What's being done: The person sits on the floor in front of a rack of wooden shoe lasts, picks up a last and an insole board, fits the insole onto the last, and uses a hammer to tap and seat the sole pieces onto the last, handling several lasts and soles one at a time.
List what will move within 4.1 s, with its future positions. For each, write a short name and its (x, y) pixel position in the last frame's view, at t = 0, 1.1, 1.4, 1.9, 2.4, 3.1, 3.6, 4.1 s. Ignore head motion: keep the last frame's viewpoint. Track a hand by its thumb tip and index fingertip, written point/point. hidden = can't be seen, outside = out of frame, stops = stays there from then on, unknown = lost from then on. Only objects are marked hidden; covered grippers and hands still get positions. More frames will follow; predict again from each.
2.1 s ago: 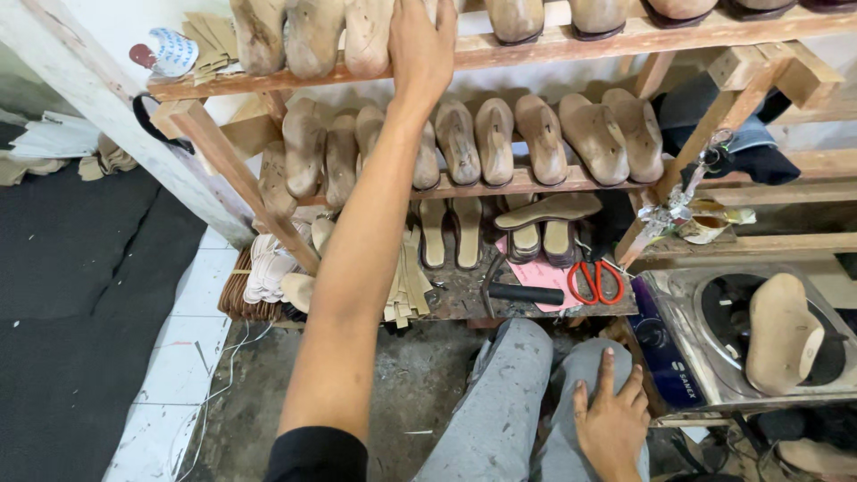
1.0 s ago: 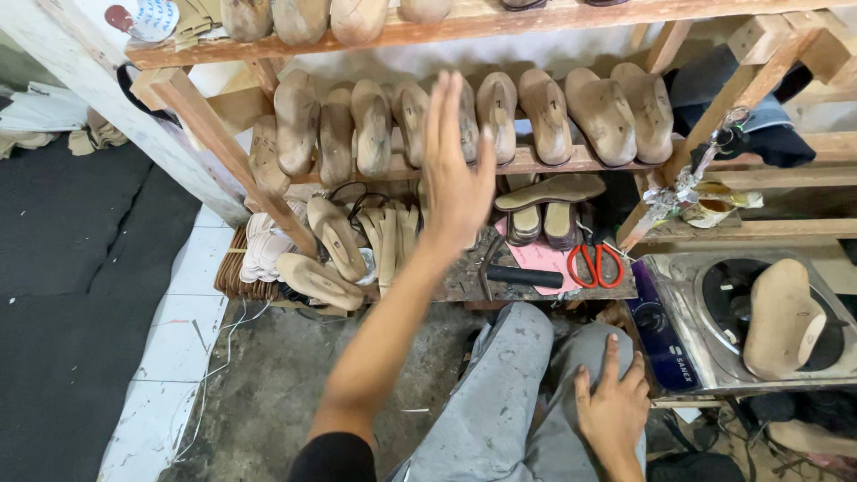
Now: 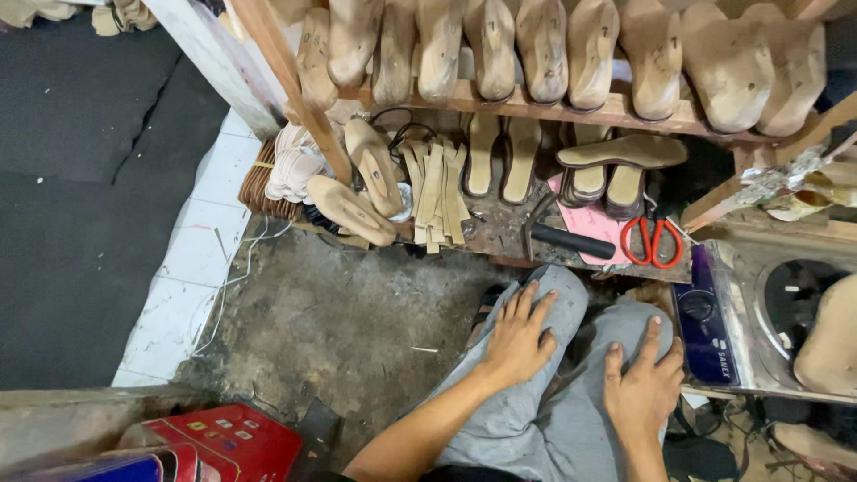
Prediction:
wooden shoe last: (349, 210) (353, 216) (444, 278) (621, 313) (655, 303) (667, 297) stops
brown-edged tan insole: (521, 159) (521, 159) (521, 159) (521, 159) (520, 148) (632, 359) (574, 442) (586, 435)
brown-edged tan insole: (621, 151) (621, 151) (621, 151) (621, 151) (621, 151) (621, 151) (642, 158) (522, 147)
left hand: (547, 337)/(549, 293) (352, 215)/(351, 206) (423, 320)/(407, 291) (511, 209)/(517, 187) (534, 168)/(513, 160) (560, 367)/(593, 310) (616, 182)/(617, 146) (537, 176)/(514, 157)
right hand: (614, 347)/(658, 319) (605, 344)/(648, 315) (541, 348)/(556, 306) (595, 377)/(601, 309) (598, 385)/(613, 324) (649, 367)/(647, 352) (597, 441)/(588, 430) (612, 441)/(603, 424)

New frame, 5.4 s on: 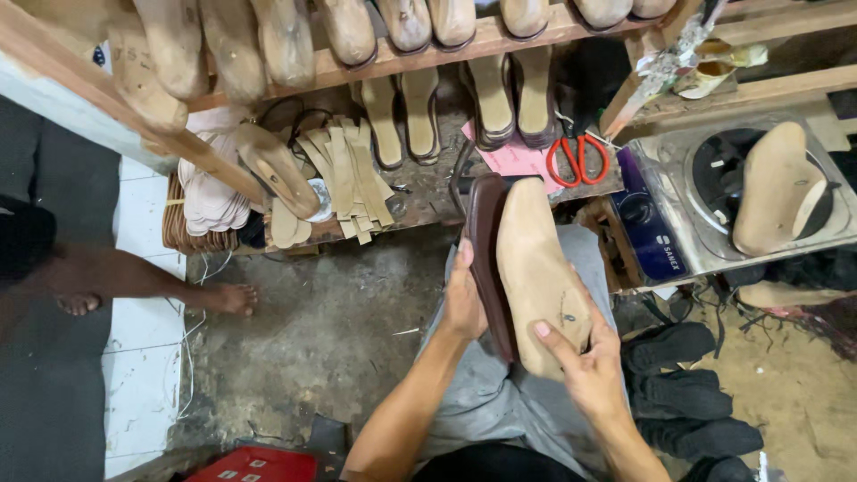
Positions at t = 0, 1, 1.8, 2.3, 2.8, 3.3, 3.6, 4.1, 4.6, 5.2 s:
wooden shoe last: (540, 274) (562, 214) (557, 164) (573, 171) (561, 213) (588, 214) (602, 254) (573, 221) (522, 229) (488, 211)
brown-edged tan insole: (487, 261) hidden hidden (489, 161) (520, 163) (537, 219) (545, 254) (550, 252) (530, 256) (526, 260)
left hand: (466, 243)/(492, 216) (507, 204)/(542, 187) (483, 147)/(524, 138) (496, 184)/(519, 164) (481, 195)/(536, 181) (570, 261)/(564, 196) (569, 280)/(605, 258) (509, 248)/(499, 213) (493, 284)/(488, 239) (493, 294)/(489, 251)
right hand: (539, 328)/(568, 276) (576, 306)/(575, 253) (550, 284)/(561, 246) (568, 303)/(546, 268) (562, 350)/(550, 295) (587, 318)/(586, 277) (609, 294)/(621, 266) (580, 304)/(525, 260) (572, 288)/(523, 261) (455, 180)/(456, 180)

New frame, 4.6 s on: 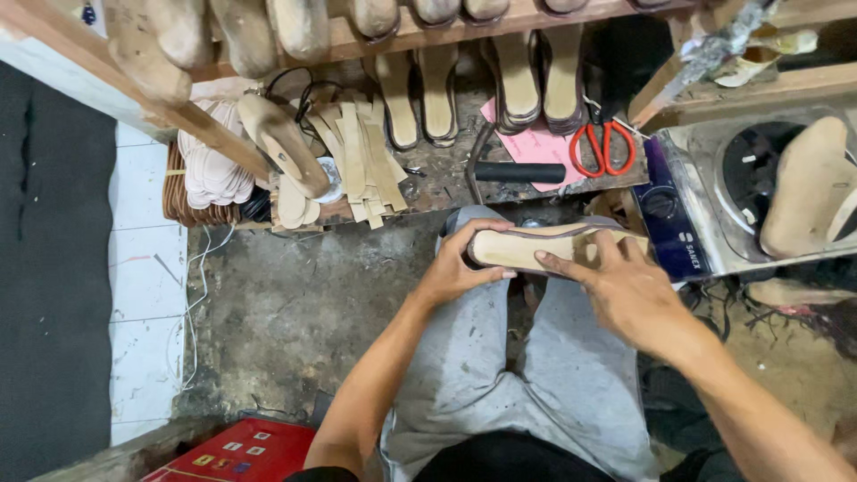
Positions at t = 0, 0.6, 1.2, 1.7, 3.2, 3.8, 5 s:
brown-edged tan insole: (552, 250) (551, 259) (550, 257) (593, 258) (571, 258) (559, 253) (573, 251)
black-handled hammer: (513, 171) (513, 171) (513, 171) (513, 171) (497, 174) (575, 226) (568, 245)
left hand: (507, 275)/(504, 228) (507, 284)/(504, 240) (515, 279)/(511, 233) (533, 282)/(528, 235) (523, 282)/(523, 233) (516, 277)/(513, 230) (515, 275)/(511, 227)
right hand: (590, 283)/(541, 252) (468, 160)/(469, 161) (472, 174)/(475, 161) (534, 244)/(535, 235) (525, 195)/(508, 160) (561, 256)/(573, 248) (569, 269)/(575, 267)

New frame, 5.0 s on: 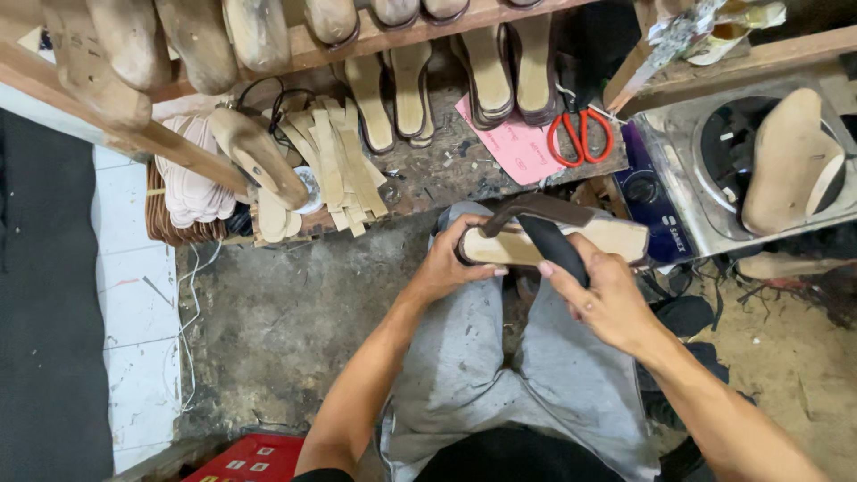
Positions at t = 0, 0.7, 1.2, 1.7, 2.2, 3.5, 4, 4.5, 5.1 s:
pale wooden shoe last: hidden hidden hidden hidden outside outside (371, 169) (345, 175) outside
wooden shoe last: hidden hidden (562, 278) (574, 275) (536, 153) hidden outside outside outside
brown-edged tan insole: (556, 242) (555, 246) (521, 188) (545, 177) outside hidden outside outside outside
black-handled hammer: (548, 238) (582, 155) (595, 160) stops
left hand: (500, 271)/(493, 223) (553, 265)/(599, 230) (574, 294)/(583, 208) (584, 278)/(560, 173) (571, 292)/(492, 184) (376, 104)/(320, 43) (364, 235)/(351, 204) (335, 235)/(326, 206) outside
right hand: (551, 262)/(558, 259) (592, 175)/(607, 148) (528, 353)/(573, 311) (539, 339)/(608, 321) (509, 293)/(597, 214) outside outside unknown

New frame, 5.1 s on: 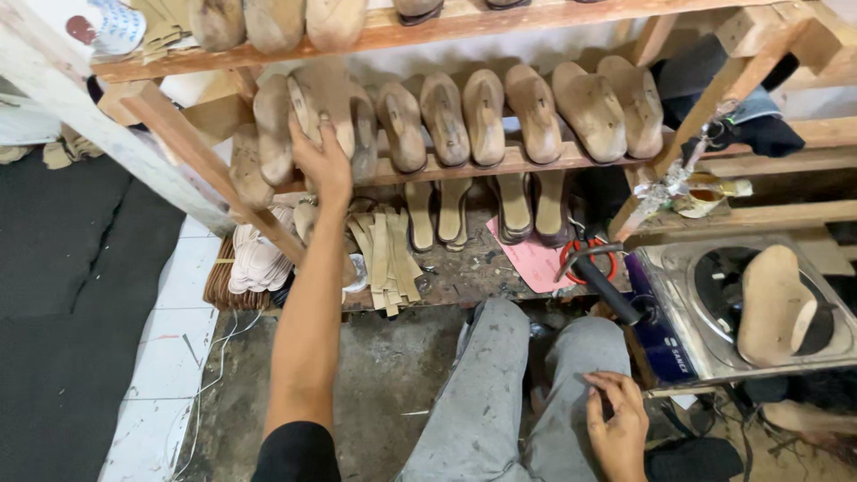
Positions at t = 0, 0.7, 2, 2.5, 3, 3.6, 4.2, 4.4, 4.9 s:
pale wooden shoe last: (323, 104) (326, 107) (323, 129) stops
wooden shoe last: hidden hidden hidden hidden outside (586, 353) (532, 351) (537, 353) (538, 355)
left hand: (328, 118)/(296, 104) (329, 142)/(304, 115) (503, 380)/(488, 332) (507, 384)/(495, 333) (516, 382)/(503, 334) (477, 354)/(478, 332) (524, 202)/(510, 199) (532, 208)/(514, 210) (482, 202)/(465, 199)
right hand: (593, 389)/(590, 375) (586, 391)/(580, 376) (605, 355)/(633, 325) unknown

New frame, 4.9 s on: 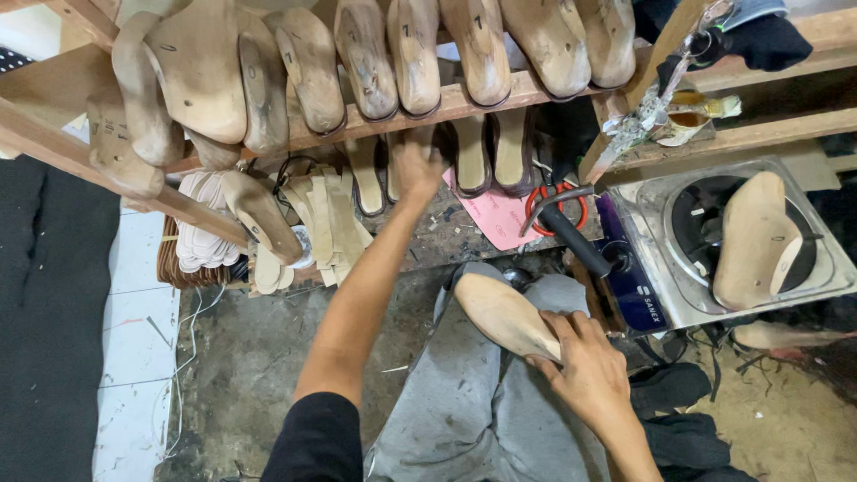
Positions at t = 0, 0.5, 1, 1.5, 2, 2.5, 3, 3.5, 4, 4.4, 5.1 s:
brown-edged tan insole: (408, 145) (418, 143) (443, 137) (418, 285) (457, 260) (456, 268) (452, 259) (449, 250) (446, 242) (458, 242) (514, 306)
wooden shoe last: (506, 315) (504, 315) (509, 315) (535, 326) (502, 323) (492, 333) (477, 273) (479, 269) (491, 302) (495, 315) (556, 332)
left hand: (439, 144)/(421, 141) (452, 140)/(437, 130) (470, 134)/(448, 129) (380, 291)/(413, 245) (444, 293)/(469, 262) (490, 339)/(490, 264) (437, 227)/(486, 221) (438, 224)/(485, 217) (429, 255)/(495, 243) (429, 291)/(500, 249) (544, 318)/(581, 307)
right hand: (529, 362)/(543, 311) (526, 360)/(540, 307) (531, 362)/(547, 308) (544, 359)/(558, 315) (513, 382)/(543, 329) (500, 401)/(528, 358) (522, 369)/(521, 309) (511, 360)/(529, 311) (537, 395)/(507, 348) (537, 417)/(505, 354) (590, 350)/(589, 326)

